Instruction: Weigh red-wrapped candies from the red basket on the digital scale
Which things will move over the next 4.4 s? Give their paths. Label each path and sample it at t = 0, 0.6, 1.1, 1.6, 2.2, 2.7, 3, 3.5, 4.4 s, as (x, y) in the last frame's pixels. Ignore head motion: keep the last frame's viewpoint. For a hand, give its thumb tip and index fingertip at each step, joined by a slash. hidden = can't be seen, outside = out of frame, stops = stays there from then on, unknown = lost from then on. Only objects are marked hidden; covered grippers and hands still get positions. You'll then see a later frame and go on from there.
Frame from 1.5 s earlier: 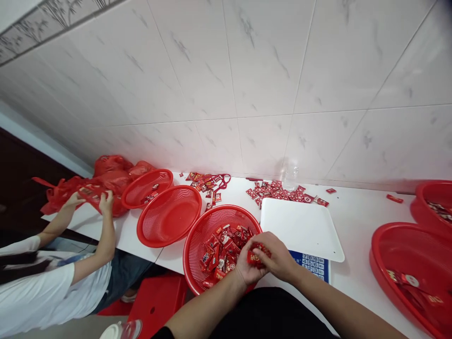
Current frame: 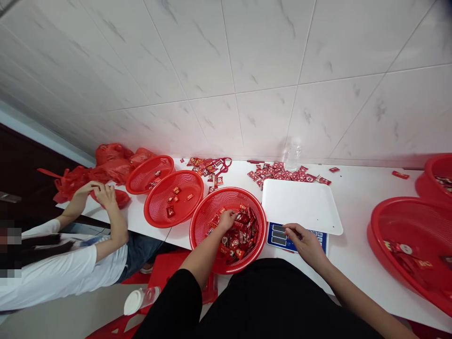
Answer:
large flat red candy packet: hidden (260, 218) (298, 211) (304, 207) stops
red and white candy packet: hidden hidden (275, 206) (283, 209) stops
handful of red wrapped candies: hidden hidden hidden hidden hidden (238, 211) (252, 218) (275, 207) (280, 201)
left hand: (240, 214)/(237, 217) (258, 200)/(258, 203) (276, 194)/(274, 193) (250, 209)/(245, 203) (243, 217)/(243, 210) (235, 208)/(235, 206) (255, 207)/(256, 206) (276, 200)/(275, 194) (241, 220)/(242, 219)
right hand: (287, 230)/(284, 229) (276, 227)/(272, 224) (305, 217)/(302, 222) (290, 232)/(285, 231) (287, 235)/(282, 233) (285, 234)/(281, 234) (284, 234)/(279, 233) (284, 229)/(281, 226) (278, 234)/(274, 230)

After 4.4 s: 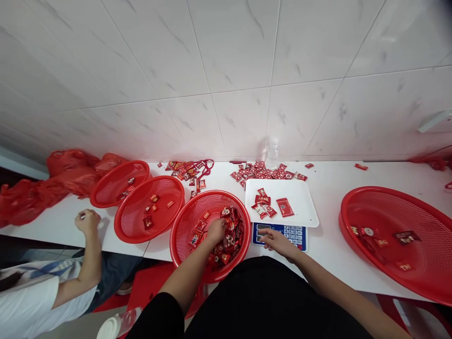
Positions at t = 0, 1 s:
left hand: (226, 226)/(227, 225) (237, 204)/(235, 204)

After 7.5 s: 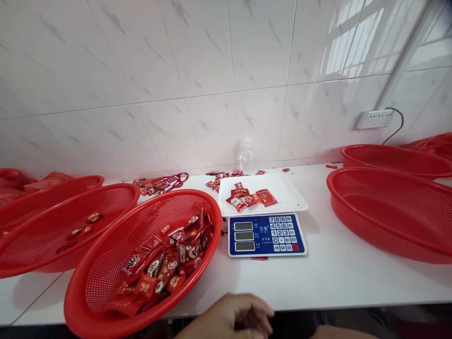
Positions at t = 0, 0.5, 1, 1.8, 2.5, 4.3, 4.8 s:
large flat red candy packet: (266, 197) (262, 197) (255, 200) hidden hidden hidden hidden
handful of red wrapped candies: (242, 198) (242, 198) (242, 198) (245, 197) (240, 194) (279, 187) hidden
left hand: (262, 336)/(266, 310) (282, 262)/(286, 252) (242, 227)/(250, 218) (246, 208)/(240, 185) (233, 199)/(237, 186) (277, 193)/(279, 189) (252, 197)/(252, 190)

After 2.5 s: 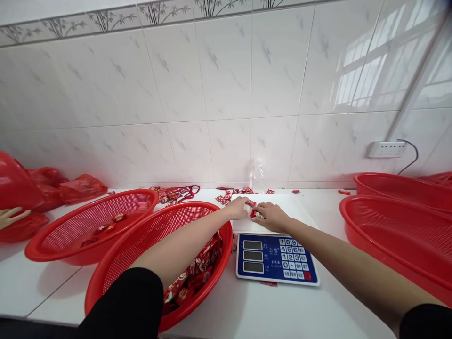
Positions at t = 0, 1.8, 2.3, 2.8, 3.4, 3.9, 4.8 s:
handful of red wrapped candies: (253, 209) (292, 206) hidden hidden hidden hidden hidden
red candy packet with white print: hidden hidden hidden hidden hidden (226, 207) (264, 223)
left hand: (246, 214)/(250, 202) (290, 212)/(292, 209) (266, 213)/(266, 206) (209, 264)/(210, 238) (209, 263)/(216, 243) (225, 216)/(229, 203) (224, 246)/(217, 234)
right hand: (252, 219)/(252, 211) (348, 213)/(342, 206) (330, 212)/(320, 206) (317, 250)/(305, 229) (242, 300)/(231, 300) (254, 275)/(245, 272) (255, 277)/(245, 276)

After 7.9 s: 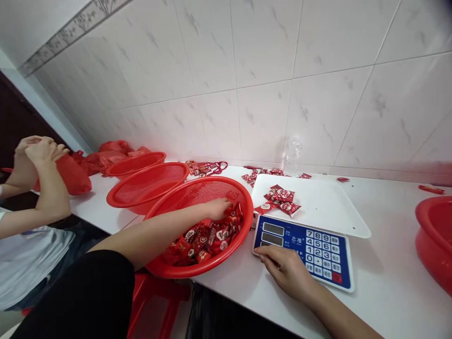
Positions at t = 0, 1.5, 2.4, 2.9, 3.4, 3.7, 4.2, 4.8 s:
handful of red wrapped candies: (280, 196) (288, 201) (265, 171) hidden hidden hidden hidden hidden

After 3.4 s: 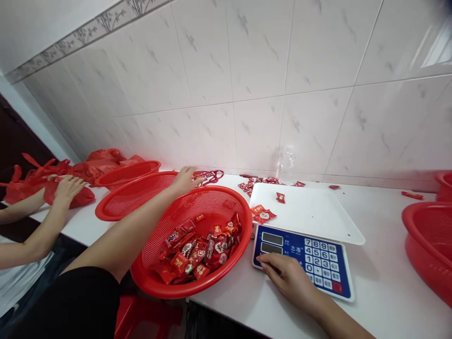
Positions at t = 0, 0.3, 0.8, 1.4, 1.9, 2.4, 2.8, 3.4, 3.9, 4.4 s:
red mesh basket of candies: (192, 241) (192, 241) (192, 241) (192, 241) (192, 241) (192, 241) (192, 241) (185, 254) (148, 304) (161, 281)
right hand: (265, 265)/(255, 263) (266, 263)/(256, 261) (266, 262)/(255, 262) (266, 261)/(255, 261) (264, 270)/(254, 267) (266, 268)/(258, 264) (262, 272)/(256, 269) (241, 249)/(240, 258) (232, 309)/(225, 320) (226, 312)/(220, 326)

